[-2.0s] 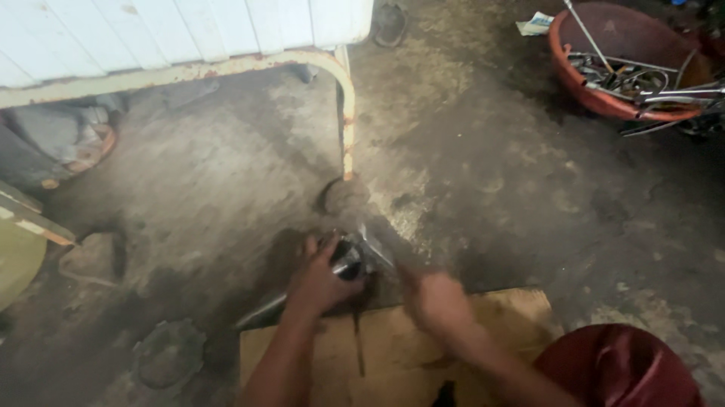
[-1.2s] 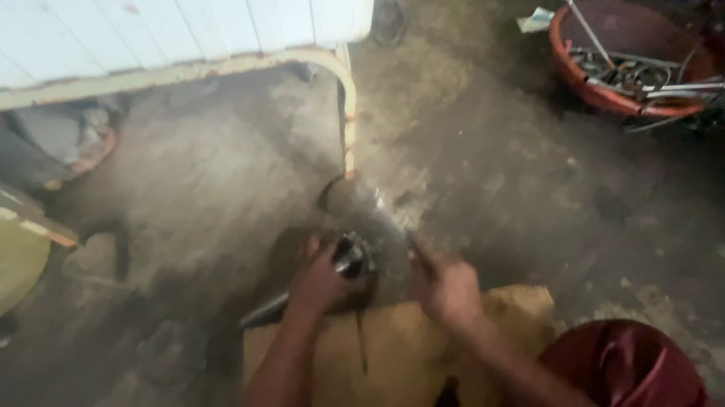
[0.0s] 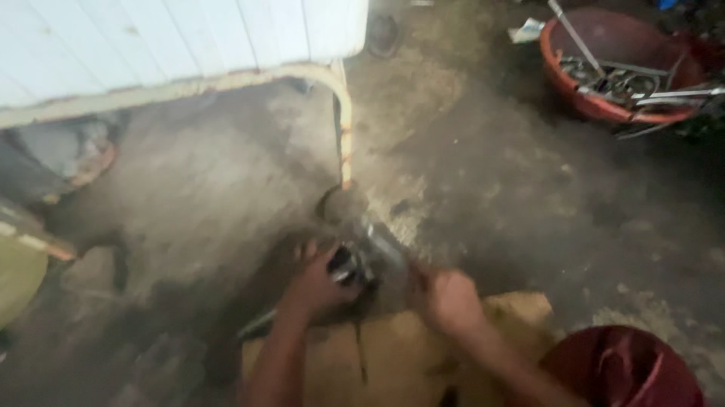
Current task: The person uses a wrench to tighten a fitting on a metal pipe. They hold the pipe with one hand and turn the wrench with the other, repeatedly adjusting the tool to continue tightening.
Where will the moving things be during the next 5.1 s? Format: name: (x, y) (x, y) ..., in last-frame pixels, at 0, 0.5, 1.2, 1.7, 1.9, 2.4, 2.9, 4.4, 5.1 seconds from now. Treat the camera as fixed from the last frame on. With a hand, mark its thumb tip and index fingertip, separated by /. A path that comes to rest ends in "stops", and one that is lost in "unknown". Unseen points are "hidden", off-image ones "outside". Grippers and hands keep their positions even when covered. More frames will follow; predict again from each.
steel wrench: (392, 253) (387, 269) (387, 274) (393, 255) (389, 265) (388, 245) (382, 269) (384, 239) (377, 267)
round metal fitting: (340, 263) (335, 249) (329, 242) (328, 237) (330, 235) (332, 236) (331, 235) (329, 231) (327, 240)
left hand: (352, 297)/(337, 239) (345, 279)/(313, 226) (330, 265)/(298, 228) (333, 260)/(308, 227) (338, 258)/(310, 229) (339, 257)/(305, 226) (339, 257)/(315, 228) stops
right hand: (408, 279)/(404, 260) (407, 287)/(403, 276) (401, 290)/(402, 278) (415, 281)/(410, 257) (410, 287)/(403, 270) (406, 278)/(401, 251) (402, 283)/(397, 265) (406, 279)/(398, 247) (402, 287)/(401, 269)

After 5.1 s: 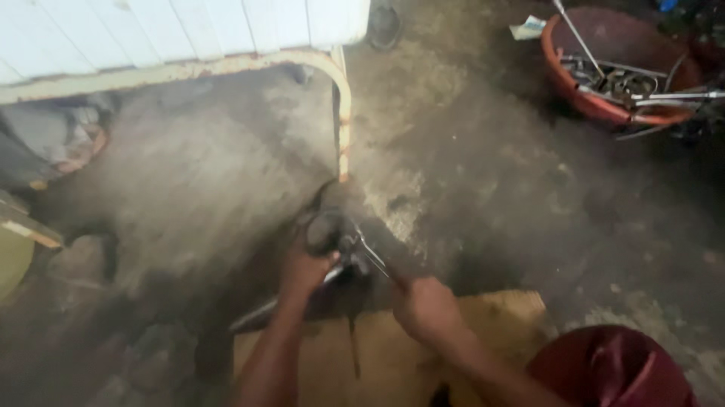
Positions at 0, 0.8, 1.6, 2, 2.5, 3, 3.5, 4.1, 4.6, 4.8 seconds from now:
steel wrench: (379, 262) (384, 250) (396, 238) (391, 230) (385, 239) (392, 225) (380, 259) (384, 235) (392, 227) (380, 256)
right hand: (405, 283)/(403, 265) (406, 276)/(395, 252) (412, 268)/(410, 256) (408, 268)/(407, 244) (408, 273)/(402, 244) (406, 266)/(408, 243) (402, 281)/(398, 265) (407, 275)/(403, 242) (404, 268)/(401, 242) (406, 286)/(397, 255)

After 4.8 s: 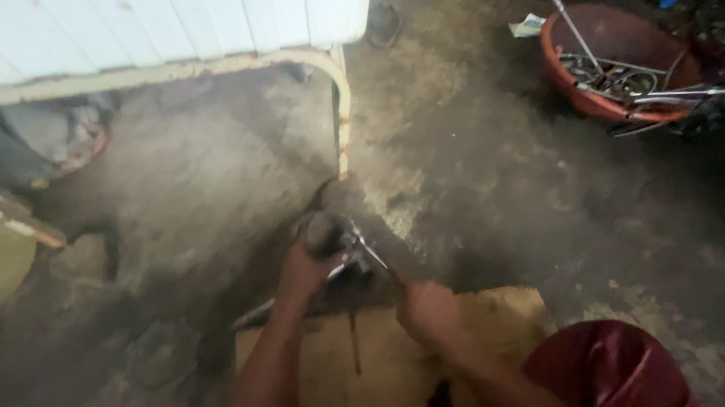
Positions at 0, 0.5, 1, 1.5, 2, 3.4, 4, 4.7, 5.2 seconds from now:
steel wrench: (379, 260) (391, 227) (389, 234) (381, 259) (382, 268) (394, 226) (384, 247) (389, 229) (389, 253)
left hand: (348, 256)/(317, 216) (344, 265)/(314, 225) (348, 258)/(322, 219) (348, 253)/(325, 219) (348, 262)/(315, 222) (350, 260)/(316, 223) (351, 260)/(323, 224) (350, 264)/(325, 232) (352, 261)/(330, 230)
right hand: (406, 290)/(396, 259) (405, 275)/(401, 252) (405, 273)/(400, 252) (400, 276)/(396, 257) (403, 288)/(399, 274) (415, 267)/(406, 242) (402, 272)/(399, 255) (403, 263)/(403, 252) (408, 268)/(409, 258)

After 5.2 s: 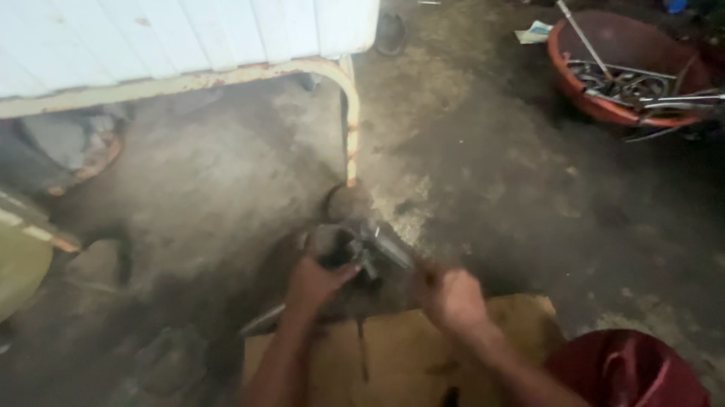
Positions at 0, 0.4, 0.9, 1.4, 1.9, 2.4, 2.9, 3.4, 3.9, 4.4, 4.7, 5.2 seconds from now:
steel wrench: (395, 252) (395, 258) (401, 241) (395, 240) (393, 238) (389, 235) (387, 266) (400, 225) (397, 242) (384, 263) (387, 266) (396, 222)
left hand: (358, 259)/(337, 228) (360, 268)/(310, 232) (364, 275)/(322, 227) (364, 270)/(336, 232) (362, 268)/(343, 235) (362, 268)/(342, 238) (365, 269)/(334, 228) (361, 272)/(333, 236) (363, 269)/(334, 228) (363, 267)/(334, 227) (366, 269)/(342, 233) (363, 271)/(340, 239)
right hand: (414, 267)/(415, 257) (412, 278)/(422, 269) (417, 267)/(419, 257) (419, 269)/(415, 254) (414, 278)/(411, 248) (405, 284)/(404, 259) (406, 289)/(398, 263) (413, 282)/(411, 251) (410, 279)/(406, 251) (408, 291)/(399, 265) (407, 290)/(400, 270) (413, 279)/(410, 254)

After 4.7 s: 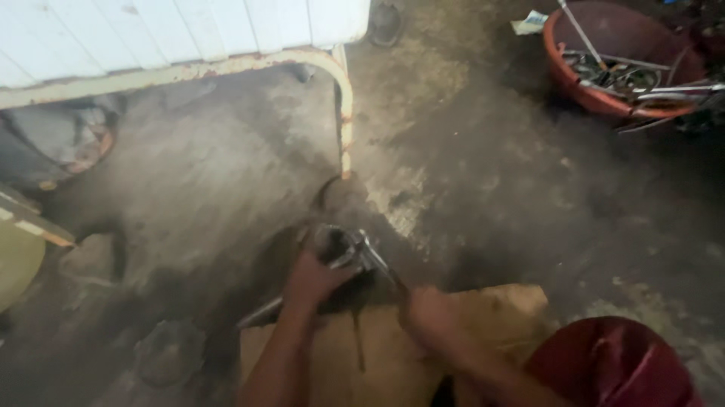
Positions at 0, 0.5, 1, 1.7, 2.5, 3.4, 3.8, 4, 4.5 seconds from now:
steel wrench: (383, 265) (391, 221) (384, 261) (380, 261) (383, 255) (384, 259) (396, 247) (391, 249) (382, 256)
left hand: (362, 268)/(337, 233) (359, 270)/(335, 239) (358, 266)/(329, 228) (357, 266)/(332, 235) (358, 262)/(331, 229) (360, 266)/(336, 234) (366, 271)/(321, 237) (367, 273)/(324, 229) (363, 269)/(325, 228)
right hand: (403, 288)/(395, 269) (408, 277)/(404, 253) (413, 286)/(405, 263) (406, 280)/(398, 260) (408, 272)/(404, 253) (406, 285)/(400, 265) (415, 268)/(410, 245) (411, 275)/(405, 250) (405, 275)/(400, 257)

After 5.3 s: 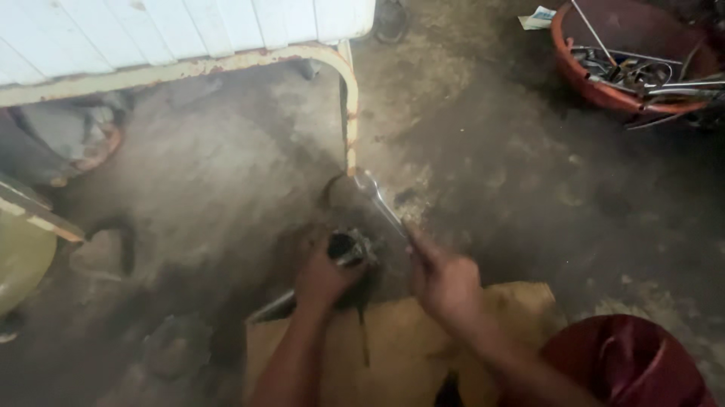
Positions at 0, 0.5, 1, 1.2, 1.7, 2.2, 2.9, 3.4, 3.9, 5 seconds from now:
steel wrench: (391, 215) (391, 239) (380, 253) (379, 259) (400, 229) (401, 253) (390, 254) (391, 257) (398, 233) (384, 240)
round metal fitting: (343, 250) (342, 253) (337, 251) (340, 247) (344, 251) (346, 246) (339, 240) (341, 229) (335, 227) (334, 225)
left hand: (365, 266)/(328, 230) (365, 266)/(337, 227) (366, 265)/(335, 229) (366, 266)/(336, 229) (367, 265)/(325, 228) (374, 264)/(331, 220) (357, 271)/(336, 216) (355, 256)/(333, 211) (349, 250)/(333, 237) (342, 251)/(333, 248)
right hand: (411, 263)/(404, 239) (405, 268)/(397, 246) (401, 273)/(396, 250) (395, 283)/(397, 267) (425, 264)/(412, 236) (419, 270)/(416, 253) (417, 274)/(406, 256) (413, 278)/(409, 269) (421, 264)/(414, 243) (410, 271)/(402, 251)

